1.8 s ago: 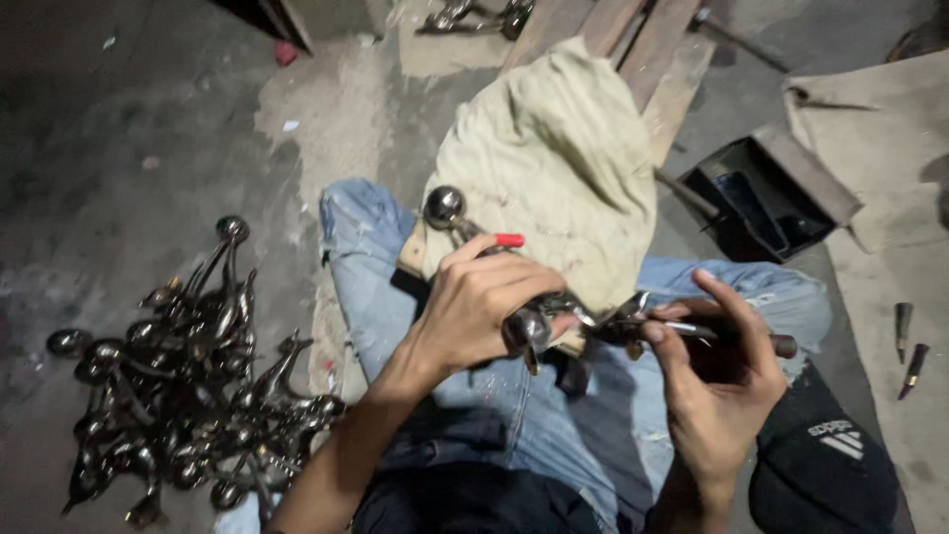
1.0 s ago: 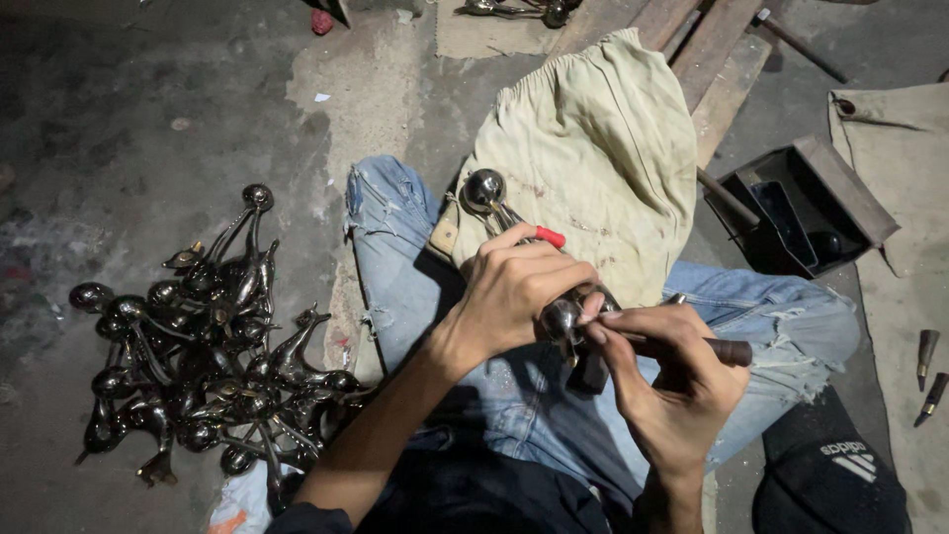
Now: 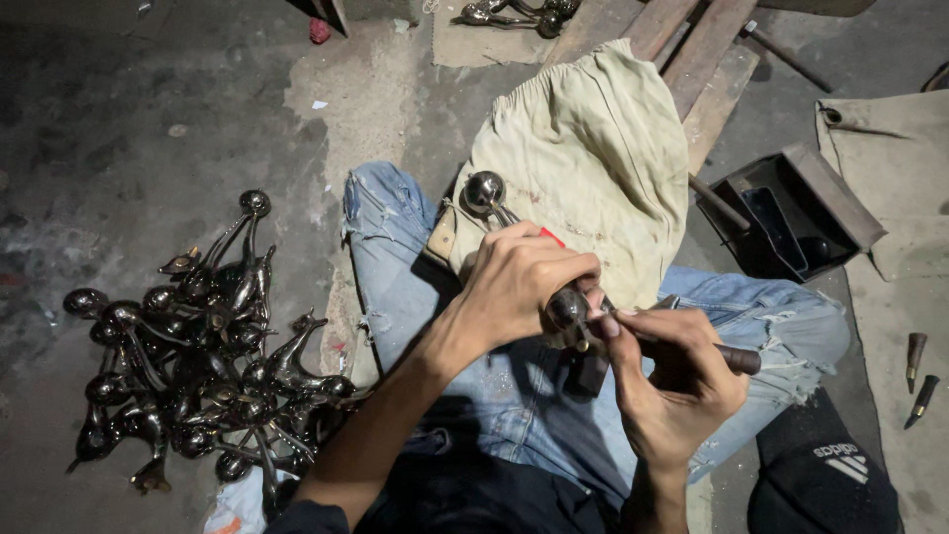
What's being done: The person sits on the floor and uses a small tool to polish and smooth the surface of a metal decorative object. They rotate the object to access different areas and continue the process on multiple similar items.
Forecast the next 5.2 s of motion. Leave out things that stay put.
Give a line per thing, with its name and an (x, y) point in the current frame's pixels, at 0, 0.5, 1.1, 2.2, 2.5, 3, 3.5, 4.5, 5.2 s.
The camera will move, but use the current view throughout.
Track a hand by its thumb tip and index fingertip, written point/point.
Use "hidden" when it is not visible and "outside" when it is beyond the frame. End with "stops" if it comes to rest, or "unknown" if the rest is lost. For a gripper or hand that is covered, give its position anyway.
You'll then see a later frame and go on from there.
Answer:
dark shiny metal deer figurine: (555, 273) (570, 266) (582, 271) (593, 268) (594, 268) (595, 277) (589, 290) (574, 293) (569, 296)
small scraping tool with brown handle: (684, 347) (700, 335) (694, 325) (713, 312) (715, 317) (754, 335) (668, 342) (693, 305) (672, 286)
left hand: (600, 302)/(583, 284) (615, 281)/(600, 259) (630, 296)/(606, 256) (656, 275)/(613, 243) (664, 285)/(614, 246) (645, 271)/(613, 263) (621, 302)/(611, 284) (614, 298)/(606, 284) (619, 308)/(599, 282)
right hand: (609, 321)/(629, 315) (652, 318)/(686, 301) (650, 302)/(672, 298) (678, 289)/(690, 291) (676, 290)/(689, 295) (736, 312)/(730, 321) (604, 328)/(653, 361) (634, 330)/(642, 310) (625, 335)/(618, 318)

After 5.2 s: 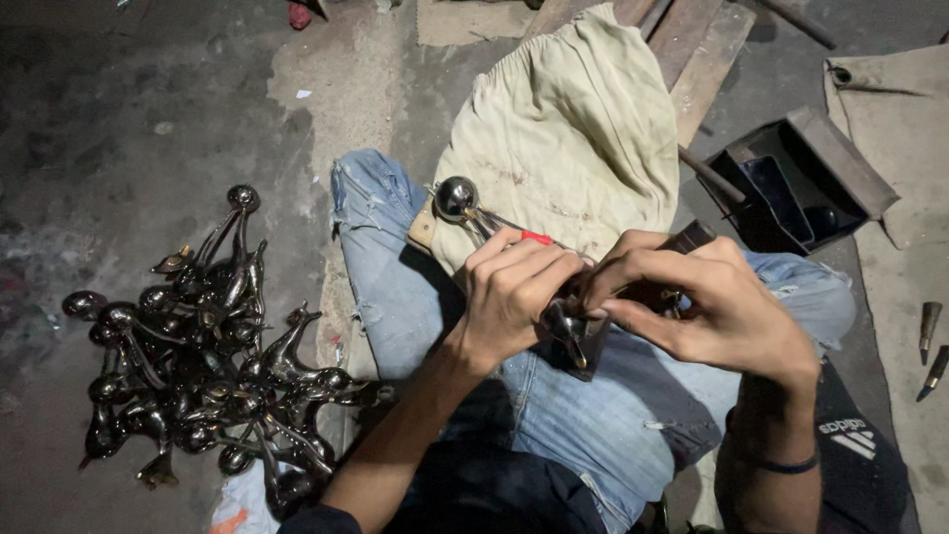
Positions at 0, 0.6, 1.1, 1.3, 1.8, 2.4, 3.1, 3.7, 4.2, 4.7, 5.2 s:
dark shiny metal deer figurine: (546, 282) (547, 282) (547, 281) (548, 281) (562, 273) (564, 272) (564, 272) (568, 268) (571, 261) (580, 254) (577, 252)
small scraping tool with brown handle: (649, 267) (645, 265) (659, 273) (663, 274) (692, 319) (689, 318) (687, 330) (691, 330) (693, 327) (707, 300) (710, 301)
left hand: (597, 292)/(576, 265) (591, 295)/(576, 262) (585, 286)/(580, 264) (588, 291)/(581, 269) (607, 292)/(585, 267) (610, 289)/(589, 274) (622, 296)/(587, 274) (627, 288)/(585, 266) (620, 260)/(591, 255) (631, 246)/(598, 231) (626, 238)/(599, 225)
right hand: (602, 320)/(594, 303) (596, 324)/(589, 303) (608, 321)/(607, 305) (609, 322)/(608, 306) (624, 323)/(642, 312) (619, 318)/(630, 307) (619, 325)/(633, 314) (624, 316)/(645, 313) (641, 302)/(662, 301) (658, 278)/(674, 276) (658, 277)/(672, 275)

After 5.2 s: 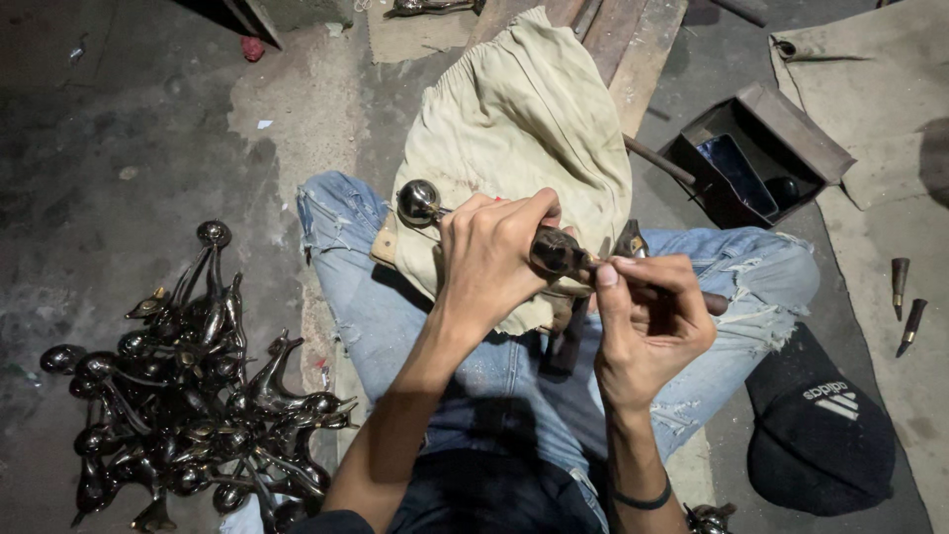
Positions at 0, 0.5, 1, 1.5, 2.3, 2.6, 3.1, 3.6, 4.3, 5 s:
dark shiny metal deer figurine: (528, 251) (528, 249) (528, 249) (537, 242) (516, 287) (511, 294) (524, 300) stops
small scraping tool with brown handle: (657, 285) (657, 289) (658, 300) (707, 302) (662, 312) (610, 317) (618, 329) (624, 331) (619, 341) (621, 318)
left hand: (572, 232)/(545, 222) (572, 235)/(545, 221) (586, 240)/(543, 221) (559, 257)/(590, 214) (528, 255)/(501, 248) (527, 294)/(511, 266) (538, 319)/(532, 287) (535, 321)/(532, 281) (547, 302)/(533, 276) (546, 303)/(537, 278)
right hand: (606, 267)/(619, 263) (609, 268)/(623, 270) (604, 270)/(616, 274) (670, 270)/(685, 275) (618, 295)/(634, 294) (563, 312)/(587, 295) (571, 313)/(592, 305) (570, 316)/(587, 317) (559, 316)/(580, 319) (570, 303)/(584, 302)

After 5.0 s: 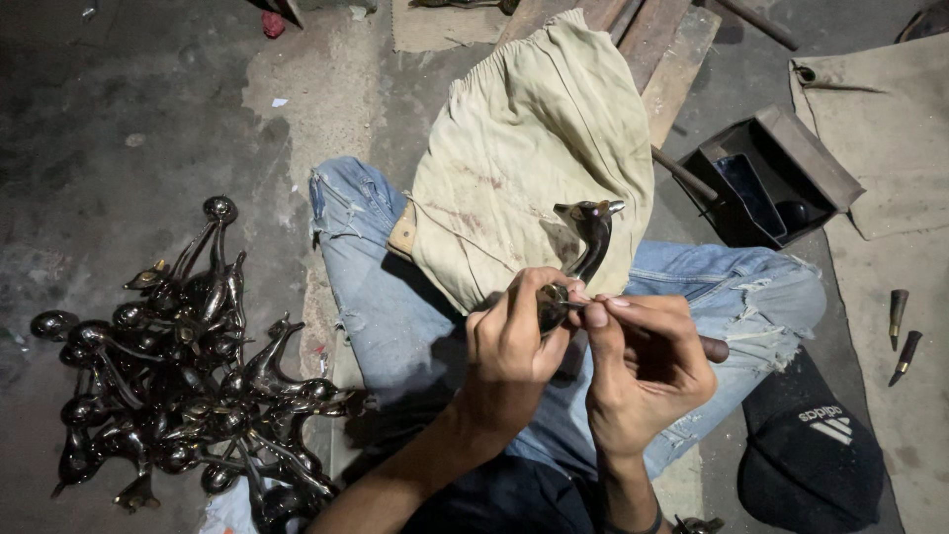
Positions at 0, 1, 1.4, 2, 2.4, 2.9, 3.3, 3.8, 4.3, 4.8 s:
dark shiny metal deer figurine: (553, 297) (551, 294) (553, 295) (557, 293) (534, 298) (532, 271) (546, 260) stops
small scraping tool with brown handle: (649, 328) (641, 349) (645, 352) (639, 366) (742, 323) (784, 310) (641, 293) (626, 292) (629, 295) (633, 298)
left hand: (572, 307)/(566, 281) (562, 309)/(559, 271) (575, 302)/(562, 273) (586, 302)/(563, 271) (537, 283)/(519, 257) (557, 306)/(598, 237) (615, 256)/(611, 202) (615, 221)/(595, 217) (602, 229)/(623, 210) (610, 224)/(607, 210)
right hand: (597, 308)/(612, 308) (584, 317)/(606, 319) (590, 319)/(613, 321) (577, 329)/(598, 337) (711, 290)/(720, 297) (736, 274)/(752, 292) (595, 299)/(604, 293) (598, 281)/(608, 262) (590, 286)/(594, 277) (587, 293)/(591, 283)

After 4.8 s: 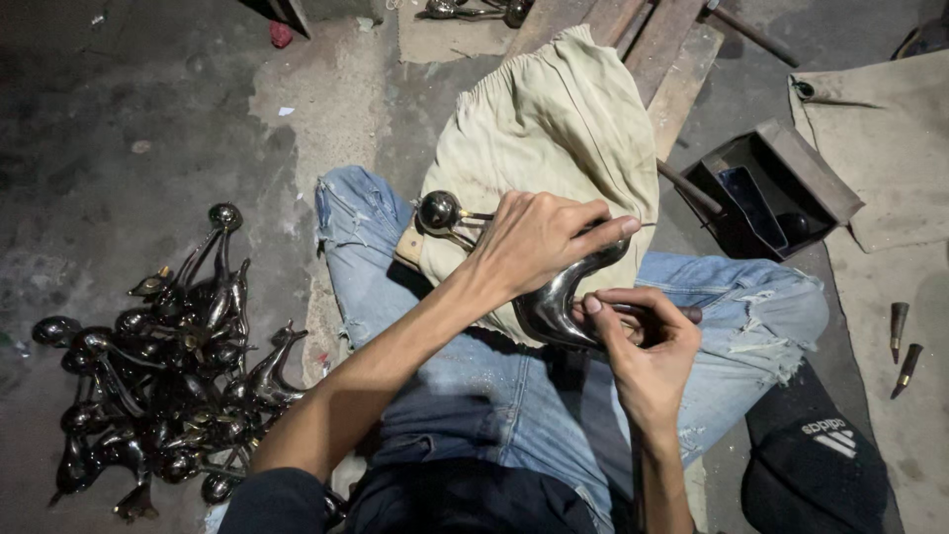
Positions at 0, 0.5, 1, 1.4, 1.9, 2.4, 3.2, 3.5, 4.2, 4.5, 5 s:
small scraping tool with brown handle: (641, 310) (643, 300) (645, 297) (656, 301) (662, 311) (643, 315) stops
left hand: (618, 237)/(615, 223) (629, 237)/(596, 230) (635, 242)/(584, 239) (636, 243)/(589, 237) (633, 240)/(590, 232) (636, 240)/(594, 232) (636, 239)/(601, 232) (634, 236)/(598, 231) (634, 234)/(608, 226) (633, 234)/(609, 223) (632, 232)/(603, 230)
right hand: (595, 305)/(599, 295) (598, 313)/(597, 309) (612, 333)/(614, 329) (633, 352)/(627, 343) (621, 301)/(635, 288) (608, 303)/(615, 295) (611, 300)/(616, 295) (608, 301)/(612, 296) (604, 302)/(610, 295) stops

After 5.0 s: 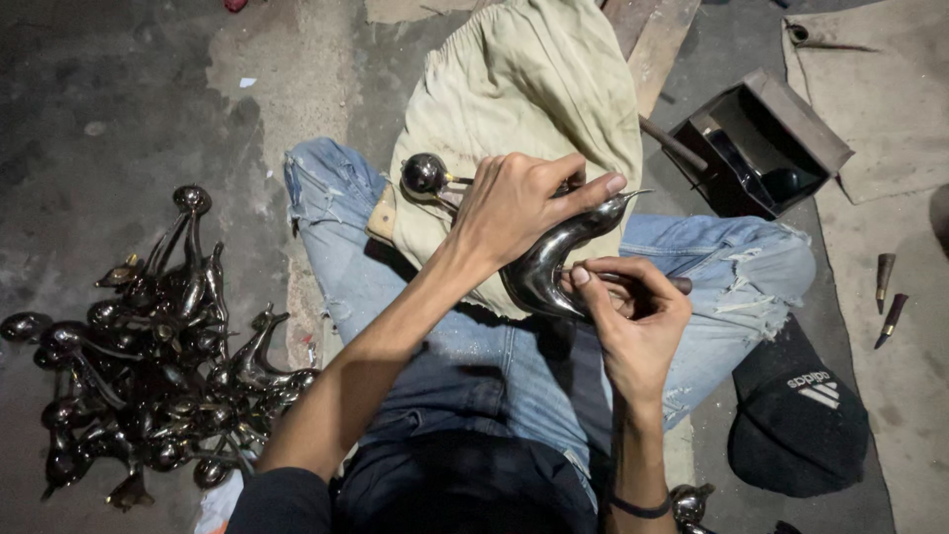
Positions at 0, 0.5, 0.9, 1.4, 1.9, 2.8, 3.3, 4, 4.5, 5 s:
small scraping tool with brown handle: (630, 279) (632, 277) (631, 260) (630, 255) (634, 254) (638, 257) (643, 258) (699, 250) (687, 294) (669, 341)
left hand: (611, 194)/(582, 193) (610, 190)/(579, 191) (605, 191)/(594, 181) (608, 189)/(588, 183) (610, 192)/(599, 182) (617, 189)/(592, 185) (618, 186)/(576, 190) (609, 183)/(576, 180) (573, 170)/(538, 179) (606, 203)/(549, 186)
right hand: (582, 274)/(588, 264) (579, 276)/(584, 269) (582, 278)/(582, 272) (584, 283)/(582, 277) (593, 292)/(589, 286) (605, 300)/(603, 296) (626, 305)/(614, 297) (650, 290)/(643, 265) (671, 295)/(692, 294) (629, 322)/(647, 313)

